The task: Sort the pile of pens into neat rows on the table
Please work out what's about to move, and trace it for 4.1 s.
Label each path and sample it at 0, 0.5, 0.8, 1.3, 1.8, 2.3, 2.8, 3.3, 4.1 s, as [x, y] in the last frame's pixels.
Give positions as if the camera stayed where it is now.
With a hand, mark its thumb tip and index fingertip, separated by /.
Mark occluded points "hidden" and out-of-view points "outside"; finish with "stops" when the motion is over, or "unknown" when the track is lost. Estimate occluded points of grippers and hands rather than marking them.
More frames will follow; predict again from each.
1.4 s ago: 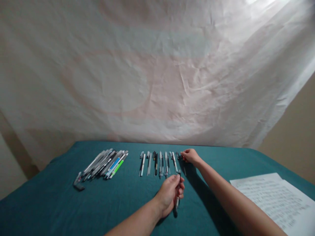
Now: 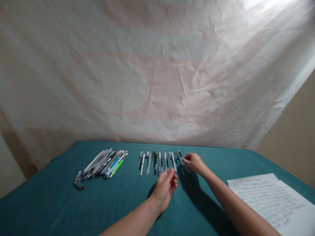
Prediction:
pale blue pen: [117, 164] [117, 164] [117, 164] [121, 161] [125, 157] [168, 181] [182, 202] [175, 203] [176, 202]
clear pen cap: hidden hidden hidden hidden hidden [176, 160] [189, 177] [186, 179] [189, 161]
left hand: [172, 171]/[175, 172] [172, 170]/[177, 174] [171, 165]/[172, 167] [124, 157]/[122, 157] [126, 158]/[122, 158] [174, 166]/[173, 171] [187, 183]/[189, 188] [186, 180]/[189, 187] [184, 183]/[187, 184]
right hand: [183, 160]/[184, 163] [182, 160]/[184, 165] [185, 166]/[187, 168] [186, 177]/[185, 175] [186, 177]/[185, 176] [190, 171]/[187, 174] [189, 172]/[188, 177] [186, 174]/[189, 183] [190, 157]/[188, 161]

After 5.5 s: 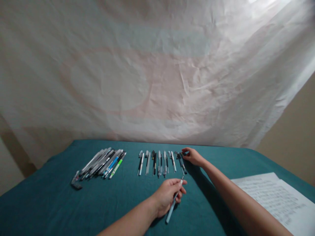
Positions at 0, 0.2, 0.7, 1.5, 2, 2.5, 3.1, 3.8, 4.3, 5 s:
pale blue pen: [174, 201] [174, 202] [177, 197] [179, 199] [178, 194] [178, 194] [179, 197] stops
left hand: [183, 183]/[187, 184] [183, 183]/[186, 184] [178, 177]/[182, 178] [184, 182]/[185, 185] [181, 178]/[182, 182] [180, 178]/[182, 181] [183, 179]/[186, 184] stops
right hand: [185, 157]/[182, 151] [184, 158]/[181, 150] [186, 157]/[184, 152] [183, 172]/[184, 177] [188, 169]/[185, 166] [189, 175]/[185, 171] [185, 171]/[185, 177] [185, 173]/[181, 176] stops

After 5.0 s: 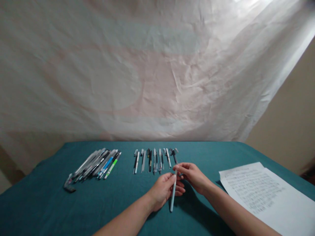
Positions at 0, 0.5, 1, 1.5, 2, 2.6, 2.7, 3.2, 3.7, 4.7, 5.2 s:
pale blue pen: [174, 191] [174, 191] [174, 190] [173, 189] [172, 188] [172, 187] [172, 188] [172, 188] [172, 187] [179, 158] [183, 158]
thin ink refill: hidden hidden hidden hidden [173, 166] [174, 157] [175, 153] [183, 160] [182, 161] [182, 163] hidden
left hand: [176, 174]/[181, 178] [176, 175]/[180, 180] [176, 175]/[179, 180] [174, 173]/[177, 178] [173, 172]/[177, 176] [173, 172]/[176, 177] [173, 172]/[176, 177] [174, 173]/[176, 178] [173, 173]/[176, 177] [171, 171]/[177, 177] [169, 169]/[177, 177]
right hand: [177, 167]/[175, 171] [182, 154]/[179, 154] [180, 154]/[179, 154] [180, 152]/[180, 154] [175, 166]/[174, 169] [175, 146]/[174, 149] [177, 141]/[176, 143] [178, 150]/[180, 153] [180, 153]/[180, 156] [180, 148]/[180, 152] [180, 151]/[182, 154]

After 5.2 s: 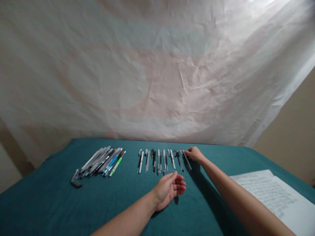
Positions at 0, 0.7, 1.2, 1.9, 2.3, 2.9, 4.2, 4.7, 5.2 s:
bright green pen: [116, 167] [116, 167] [130, 168] [153, 171] [180, 200] [179, 197] [180, 192] stops
gray pen grip section: hidden hidden hidden [162, 153] [188, 183] [189, 178] stops
left hand: [175, 171]/[182, 179] [176, 169]/[179, 172] [125, 156]/[124, 155] [160, 157]/[159, 156] [188, 181]/[187, 183] [187, 181]/[186, 187] [184, 178]/[188, 186] stops
right hand: [184, 152]/[187, 156] [185, 171]/[184, 171] [180, 184]/[178, 187] [184, 177]/[181, 183] [189, 172]/[189, 179] [191, 170]/[190, 177] [192, 170]/[187, 172] [192, 170]/[188, 173] [192, 170]/[190, 174]

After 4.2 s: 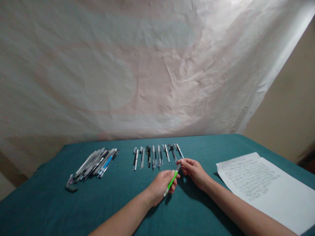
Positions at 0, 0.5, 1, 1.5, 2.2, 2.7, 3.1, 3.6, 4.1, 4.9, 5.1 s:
gray pen grip section: [179, 167] [179, 167] [179, 167] [178, 167] [180, 164] [182, 160] [187, 147] [182, 146] stops
right hand: [182, 162]/[178, 164] [182, 161]/[179, 164] [182, 162]/[181, 166] [182, 161]/[178, 162] [183, 160]/[180, 159] [185, 156]/[182, 155] [186, 142]/[185, 143] [180, 144]/[182, 146] [179, 140]/[181, 144] [177, 158]/[176, 162] [182, 147]/[182, 149]

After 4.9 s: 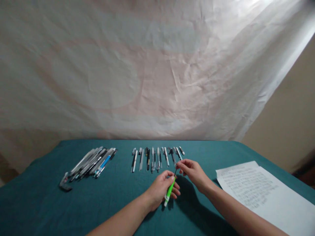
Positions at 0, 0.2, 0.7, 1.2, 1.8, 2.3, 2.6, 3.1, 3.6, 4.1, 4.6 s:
bright green pen: [170, 191] [170, 191] [169, 191] [170, 190] [170, 190] [170, 190] [171, 186] [168, 177] [189, 157] stops
thin ballpoint refill: [176, 172] [176, 170] [176, 171] [174, 169] [185, 149] [187, 155] [186, 155] [188, 156] hidden hidden hidden
left hand: [176, 175]/[176, 178] [176, 176]/[176, 178] [175, 176]/[176, 178] [174, 175]/[175, 176] [175, 175]/[177, 176] [174, 175]/[176, 178] [171, 171]/[174, 174] [165, 166]/[167, 165] [163, 167]/[166, 163] [166, 168]/[168, 165] [166, 168]/[168, 166]
right hand: [179, 162]/[177, 166] [184, 151]/[183, 153] [184, 152]/[185, 154] [182, 155]/[181, 157] [184, 148]/[183, 150] [185, 151]/[185, 154] [184, 154]/[185, 156] [167, 182]/[168, 186] [188, 160]/[192, 161] [188, 163]/[191, 164] [188, 160]/[190, 161]

